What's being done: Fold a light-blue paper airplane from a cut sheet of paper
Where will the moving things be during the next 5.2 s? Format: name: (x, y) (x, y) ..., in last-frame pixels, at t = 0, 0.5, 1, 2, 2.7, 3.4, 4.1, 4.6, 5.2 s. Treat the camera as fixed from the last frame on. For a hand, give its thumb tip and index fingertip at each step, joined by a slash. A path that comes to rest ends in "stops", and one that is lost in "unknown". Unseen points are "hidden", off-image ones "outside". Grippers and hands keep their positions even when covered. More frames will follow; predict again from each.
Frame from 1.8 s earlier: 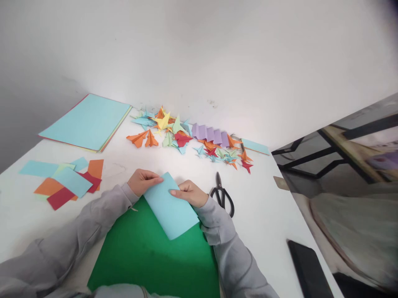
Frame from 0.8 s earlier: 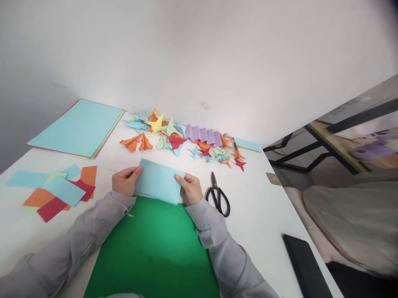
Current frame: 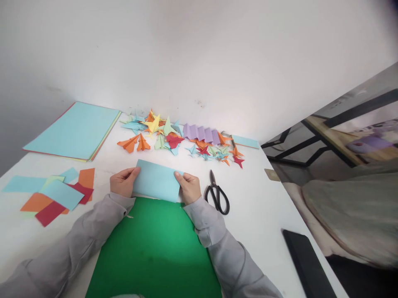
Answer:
folded light-blue paper sheet: (157, 180) (158, 181) (157, 181) (158, 181) (158, 181) (158, 182) (158, 183) (157, 183) (158, 195)
left hand: (138, 168)/(137, 168) (139, 168)/(137, 168) (139, 168)/(137, 168) (139, 169)/(137, 168) (139, 168)/(137, 168) (139, 169)/(138, 169) (139, 169)/(138, 169) (139, 169)/(138, 168) (146, 174)/(145, 174)
right hand: (175, 174)/(178, 184) (174, 175)/(174, 180) (174, 176)/(173, 180) (174, 176)/(173, 180) (174, 175)/(173, 181) (176, 174)/(178, 184) (175, 175)/(176, 185) (174, 176)/(176, 184) (169, 191)/(172, 193)

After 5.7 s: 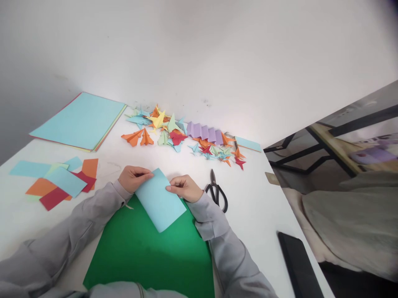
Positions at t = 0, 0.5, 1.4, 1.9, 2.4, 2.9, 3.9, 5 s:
folded light-blue paper sheet: (160, 199) (161, 197) (161, 177) (161, 177) (160, 178) (161, 178) (160, 175) (170, 155)
left hand: (153, 174)/(153, 176) (154, 174)/(153, 172) (163, 184)/(157, 167) (161, 178)/(154, 163) (162, 183)/(152, 162) (163, 183)/(151, 161) (161, 182)/(151, 161) (177, 165)/(173, 171)
right hand: (166, 188)/(171, 192) (167, 186)/(170, 190) (168, 174)/(171, 183) (168, 175)/(172, 184) (168, 175)/(172, 185) (169, 175)/(173, 186) (170, 173)/(172, 181) (175, 167)/(177, 177)

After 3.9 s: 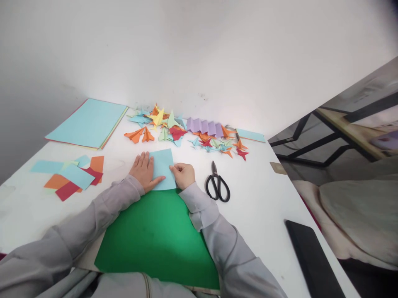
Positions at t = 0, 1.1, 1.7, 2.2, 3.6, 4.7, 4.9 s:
folded light-blue paper sheet: (162, 169) (169, 148) (177, 146) (180, 145) (173, 145) (180, 151) (179, 150)
left hand: (163, 176)/(153, 156) (175, 157)/(173, 164) (176, 158)/(173, 165) (163, 149)/(164, 156) (174, 159)/(169, 160) (178, 165)/(168, 166) (176, 164)/(165, 165)
right hand: (171, 166)/(174, 174) (174, 159)/(177, 169) (177, 160)/(179, 166) (180, 158)/(182, 162) (193, 153)/(196, 158) (176, 164)/(180, 170) (177, 164)/(181, 168)

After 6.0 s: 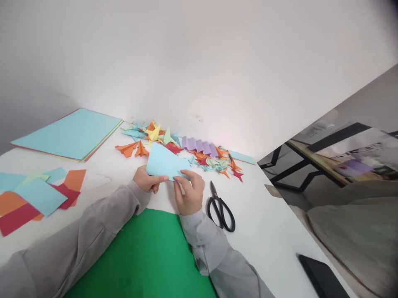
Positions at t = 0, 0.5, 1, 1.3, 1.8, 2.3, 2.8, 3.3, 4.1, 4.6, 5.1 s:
folded light-blue paper sheet: (166, 162) (170, 175) (167, 172) (167, 170) (169, 172) (167, 171) (165, 171) (163, 168) (168, 170) (168, 166) (156, 169)
left hand: (170, 176)/(159, 179) (167, 182)/(170, 184) (158, 175)/(160, 176) (145, 164)/(147, 165) (162, 179)/(166, 182) (161, 182)/(162, 182) (160, 180)/(165, 179) (156, 175)/(161, 174) (150, 170)/(156, 167) (161, 172)/(155, 153) (157, 164)/(154, 163)
right hand: (178, 181)/(175, 178) (176, 183)/(170, 181) (179, 182)/(172, 181) (183, 181)/(176, 179) (174, 182)/(170, 180) (166, 185)/(167, 181) (172, 183)/(169, 181) (178, 180)/(176, 174) (184, 182)/(175, 177) (185, 180)/(181, 176) (173, 179)/(173, 181)

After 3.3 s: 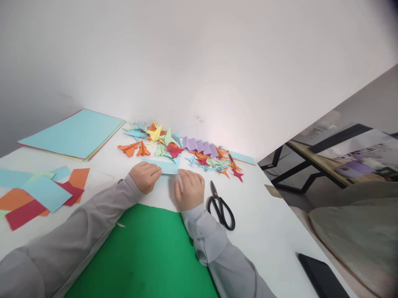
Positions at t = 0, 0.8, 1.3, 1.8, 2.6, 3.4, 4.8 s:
folded light-blue paper sheet: (164, 167) (169, 169) (170, 165) (157, 168) (155, 166) (155, 165) (158, 169)
black scissors: (218, 203) (218, 203) (218, 203) (218, 203) (218, 203) (218, 203) (195, 184)
left hand: (157, 173)/(162, 172) (152, 168)/(158, 166) (163, 170)/(157, 152) (158, 162)/(156, 163) (155, 159)/(153, 158) (157, 164)/(155, 158) (160, 167)/(157, 162)
right hand: (179, 179)/(177, 172) (185, 180)/(176, 176) (186, 178)/(182, 175) (174, 177)/(174, 180) (174, 178)/(176, 178) (223, 212)/(228, 204) (186, 186)/(191, 176)

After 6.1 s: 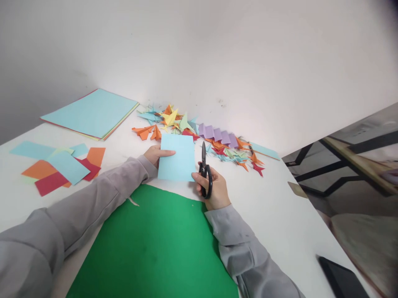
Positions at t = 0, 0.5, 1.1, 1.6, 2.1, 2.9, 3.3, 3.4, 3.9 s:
folded light-blue paper sheet: (177, 158) (178, 157) (190, 156) (184, 178) (183, 191) stops
black scissors: (205, 171) (207, 170) (214, 172) (223, 168) (216, 169) stops
left hand: (177, 153)/(178, 151) (177, 163)/(184, 152) (172, 152)/(175, 134) (185, 155)/(184, 156) (189, 164)/(186, 169) (186, 161)/(176, 170) stops
right hand: (192, 173)/(198, 164) (194, 172)/(200, 164) (204, 171)/(206, 164) (219, 165)/(217, 161) (203, 172)/(209, 162) (205, 170)/(211, 161) (206, 169)/(211, 161) (206, 169)/(211, 161) (203, 172)/(210, 161)

